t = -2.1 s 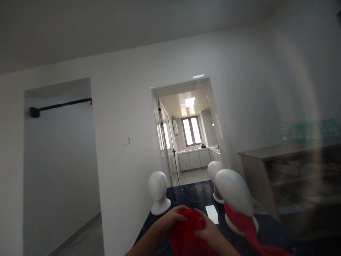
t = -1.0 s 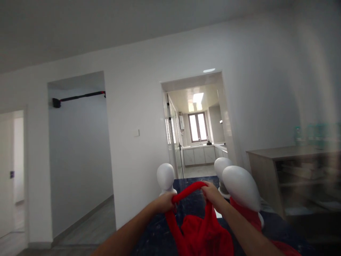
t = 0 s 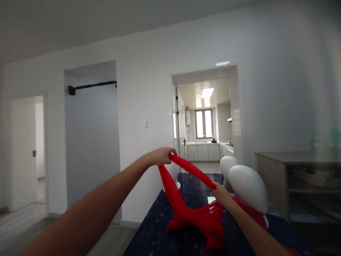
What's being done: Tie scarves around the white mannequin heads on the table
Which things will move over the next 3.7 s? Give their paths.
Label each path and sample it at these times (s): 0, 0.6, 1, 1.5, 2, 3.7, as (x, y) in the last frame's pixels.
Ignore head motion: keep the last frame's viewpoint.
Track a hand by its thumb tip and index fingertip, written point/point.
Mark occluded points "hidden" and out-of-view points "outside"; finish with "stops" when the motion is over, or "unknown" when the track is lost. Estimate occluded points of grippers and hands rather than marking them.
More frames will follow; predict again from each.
red sheer scarf: (192, 210) (173, 154) (180, 197) (191, 149) (205, 100) (196, 153)
left hand: (171, 163)/(176, 158) (153, 141)/(153, 141) (178, 166)/(180, 165) (179, 164)/(176, 165) (179, 141)/(176, 143) (174, 119)/(173, 116)
right hand: (212, 189)/(209, 191) (216, 184)/(213, 187) (186, 204)/(185, 182) (207, 144)/(209, 145) (234, 74)/(225, 74) (207, 188)/(202, 186)

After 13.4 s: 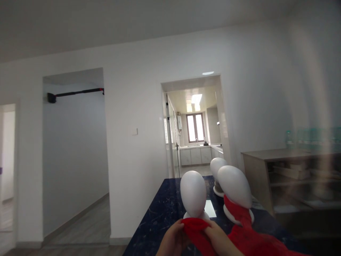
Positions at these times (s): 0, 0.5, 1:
red sheer scarf: (197, 233) (198, 234) (200, 210)
left hand: (187, 224)/(191, 222) outside/(203, 251) (188, 193)/(187, 200)

